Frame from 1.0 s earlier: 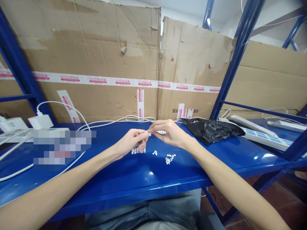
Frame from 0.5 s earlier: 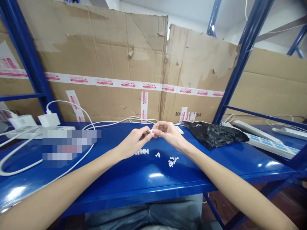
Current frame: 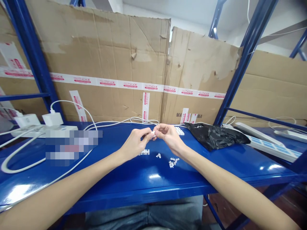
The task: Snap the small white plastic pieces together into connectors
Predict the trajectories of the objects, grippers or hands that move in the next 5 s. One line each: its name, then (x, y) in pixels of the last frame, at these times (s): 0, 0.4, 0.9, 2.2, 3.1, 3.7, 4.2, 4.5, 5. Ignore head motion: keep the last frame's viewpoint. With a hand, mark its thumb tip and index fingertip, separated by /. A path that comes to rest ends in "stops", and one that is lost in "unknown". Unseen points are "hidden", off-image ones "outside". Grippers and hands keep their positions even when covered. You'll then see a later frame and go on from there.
white plastic connector: (153, 134) (186, 139) (183, 136) (180, 132) hidden hidden hidden hidden hidden
white H-shaped connector body: (147, 152) (147, 152) (147, 152) (147, 152) (148, 142) (144, 130) (151, 137) (149, 135) (151, 134)
left hand: (156, 133)/(151, 142) (146, 126)/(144, 135) (148, 127)/(147, 135) (148, 128)/(147, 136) (148, 131)/(149, 136) (146, 132)/(148, 129) (154, 138)/(153, 138) (152, 136)/(153, 137) (153, 137)/(153, 133)
right hand: (151, 131)/(154, 133) (186, 139)/(184, 139) (186, 140)/(182, 136) (183, 137)/(180, 136) (148, 146)/(150, 143) (155, 160)/(156, 154) (157, 147)/(157, 148) (155, 148)/(157, 147) (152, 135)/(155, 132)

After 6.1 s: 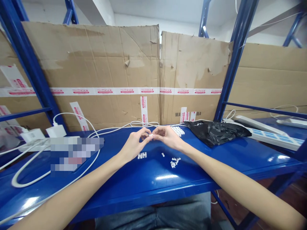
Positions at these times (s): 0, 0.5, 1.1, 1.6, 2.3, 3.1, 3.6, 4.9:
white H-shaped connector body: (151, 136) (152, 139) (148, 131) (151, 133) (152, 135) (156, 132) (189, 137) (181, 131)
tiny white plastic insert: (163, 155) (163, 155) (158, 143) (154, 132) hidden hidden hidden hidden
left hand: (154, 136)/(153, 135) (154, 138)/(151, 145) (150, 131)/(148, 132) (154, 134)/(151, 134) (156, 138)/(152, 137) (157, 138)/(153, 144) (150, 134)/(148, 142) (149, 143)/(145, 143)
right hand: (149, 137)/(152, 138) (151, 139)/(153, 139) (159, 151)/(158, 151) (154, 133)/(156, 133) (151, 137)/(153, 137) (156, 132)/(157, 132) (190, 141)/(189, 136) (181, 134)/(181, 132)

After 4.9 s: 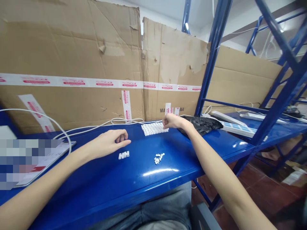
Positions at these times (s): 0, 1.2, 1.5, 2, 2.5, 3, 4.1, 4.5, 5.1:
white H-shaped connector body: (127, 154) (135, 143) (135, 141) (136, 142) (132, 138) (133, 137) stops
tiny white plastic insert: hidden hidden hidden (135, 156) (135, 146) (136, 137) hidden hidden hidden
left hand: (131, 141)/(126, 142) (135, 146)/(134, 144) (137, 143)/(134, 140) (139, 145)/(134, 142) (133, 141)/(131, 139) (135, 141)/(133, 140) (138, 137)/(137, 143) (136, 141)/(137, 146) (137, 136)/(133, 142)
right hand: (165, 130)/(165, 128) (147, 144)/(147, 145) (141, 143)/(142, 140) (141, 145)/(139, 146) (133, 154)/(136, 153) (131, 137)/(136, 137) (132, 133)/(135, 134) (130, 135)/(135, 136) (135, 139)/(138, 135)

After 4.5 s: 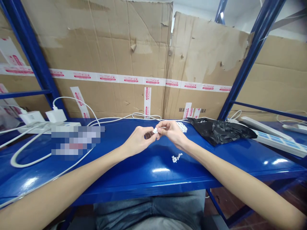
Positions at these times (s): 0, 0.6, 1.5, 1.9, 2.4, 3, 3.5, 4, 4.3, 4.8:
white H-shaped connector body: (155, 130) (154, 131) (151, 132) (153, 131) (153, 132) (154, 131) (156, 129) (170, 139) (180, 137) (190, 131)
tiny white plastic insert: hidden hidden (176, 149) (158, 132) (155, 133) hidden hidden hidden hidden hidden
left hand: (156, 136)/(157, 141) (157, 132)/(153, 137) (154, 134)/(148, 138) (155, 135)/(152, 137) (153, 136)/(151, 138) (158, 133)/(153, 137) (160, 132)/(156, 139) (153, 124)/(148, 137) stops
right hand: (152, 130)/(155, 131) (157, 134)/(159, 130) (179, 152)/(177, 151) (157, 133)/(159, 133) (153, 132)/(155, 133) (153, 131)/(154, 131) (157, 132)/(158, 130) (169, 139)/(167, 139) (184, 142)/(178, 137) (192, 137)/(190, 132)

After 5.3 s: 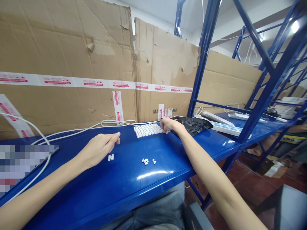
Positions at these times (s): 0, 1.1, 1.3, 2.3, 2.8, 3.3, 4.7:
white H-shaped connector body: (111, 157) (118, 149) (119, 147) (122, 143) (121, 143) (119, 144) (119, 140)
left hand: (120, 134)/(117, 146) (121, 152)/(118, 151) (120, 151)/(120, 149) (126, 145)/(124, 143) (127, 146)/(122, 144) stops
right hand: (165, 134)/(162, 130) (139, 165)/(140, 162) (135, 159)/(136, 157) (122, 144)/(123, 143) (121, 143)/(124, 142) (126, 142)/(124, 146) (118, 139)/(123, 142)

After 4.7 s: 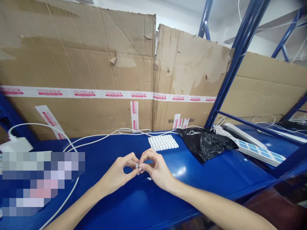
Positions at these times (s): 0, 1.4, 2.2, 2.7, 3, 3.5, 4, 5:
small white plastic piece: (170, 190) (170, 190) (170, 190) (170, 190) (170, 190) (172, 156) (173, 134) (171, 134)
right hand: (137, 167)/(141, 167) (141, 159)/(143, 162) (140, 162)/(142, 164) (138, 166)/(142, 165) (138, 165)/(141, 163) (166, 189)/(166, 189) (171, 133)/(173, 133) (169, 138)/(171, 137)

